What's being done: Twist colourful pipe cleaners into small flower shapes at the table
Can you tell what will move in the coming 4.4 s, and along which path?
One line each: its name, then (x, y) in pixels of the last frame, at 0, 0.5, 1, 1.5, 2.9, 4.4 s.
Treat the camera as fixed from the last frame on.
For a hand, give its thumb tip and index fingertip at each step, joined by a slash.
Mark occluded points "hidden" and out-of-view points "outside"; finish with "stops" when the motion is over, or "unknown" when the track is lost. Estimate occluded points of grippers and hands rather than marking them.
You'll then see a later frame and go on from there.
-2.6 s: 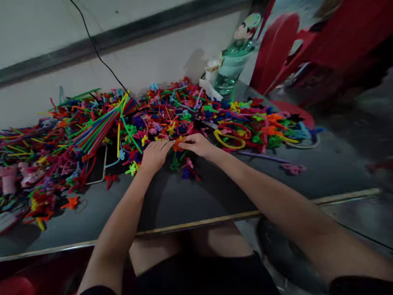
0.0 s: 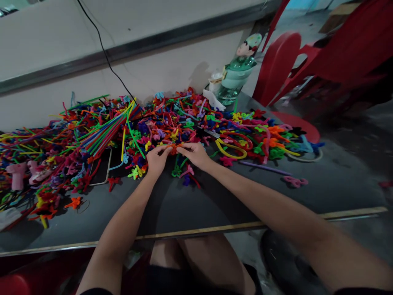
orange pipe cleaner flower: (174, 149) (179, 155) (177, 159) (177, 164) (180, 151) (178, 148)
left hand: (172, 148)/(172, 148) (176, 152)/(175, 157) (176, 150)/(186, 160) (170, 145)/(194, 158) (176, 151)/(176, 152) (177, 151)/(175, 147)
right hand: (176, 150)/(175, 150) (179, 152)/(181, 155) (177, 156)/(177, 157) (178, 161)/(175, 161) (179, 152)/(180, 151) (179, 150)/(177, 151)

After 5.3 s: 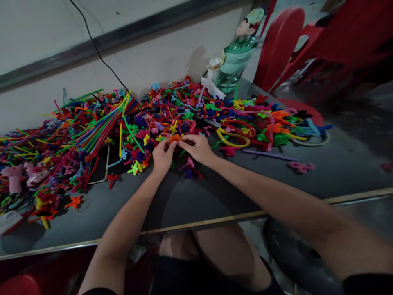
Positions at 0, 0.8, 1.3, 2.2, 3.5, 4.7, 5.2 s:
orange pipe cleaner flower: (175, 140) (173, 143) (174, 145) (177, 144) (176, 141) (179, 149) (177, 142)
left hand: (177, 140)/(175, 139) (176, 141)/(175, 149) (177, 142)/(174, 151) (179, 143)/(179, 149) (176, 140)/(175, 141) (181, 146)/(178, 153) (178, 142)/(177, 140)

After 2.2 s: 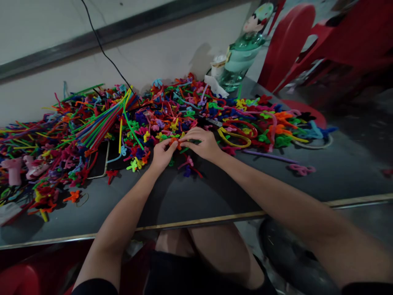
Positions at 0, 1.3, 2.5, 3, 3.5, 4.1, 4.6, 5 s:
left hand: (179, 141)/(178, 147) (176, 138)/(175, 139) (181, 144)/(178, 151) (178, 140)/(177, 138) (180, 143)/(180, 146) stops

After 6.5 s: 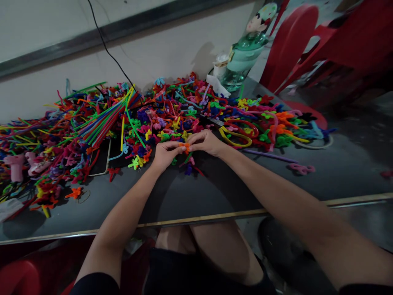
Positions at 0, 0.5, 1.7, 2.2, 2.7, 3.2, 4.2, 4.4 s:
orange pipe cleaner flower: (186, 147) (184, 141) (181, 145) (178, 140) (181, 142) (180, 140) (181, 144) (181, 142)
left hand: (186, 147)/(185, 146) (186, 144)/(183, 143) (181, 145)/(182, 144) (179, 143)/(180, 137) (178, 144)/(183, 141) (180, 141)/(179, 141) (181, 145)/(181, 144) (179, 144)/(180, 144)
right hand: (187, 151)/(186, 147) (184, 144)/(184, 142) (183, 148)/(183, 146) (183, 143)/(184, 143) (182, 145)/(185, 144) (184, 141)/(187, 142) (181, 149)/(184, 146) (180, 147)/(183, 142)

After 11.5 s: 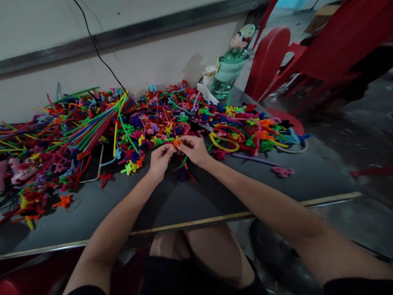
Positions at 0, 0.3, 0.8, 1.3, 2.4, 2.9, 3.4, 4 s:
right hand: (175, 145)/(175, 145) (175, 143)/(177, 141) (176, 146)/(175, 145) (174, 146)/(173, 146) (175, 147)/(171, 145) (175, 147)/(171, 146) (174, 145)/(171, 138) (174, 145)/(176, 146)

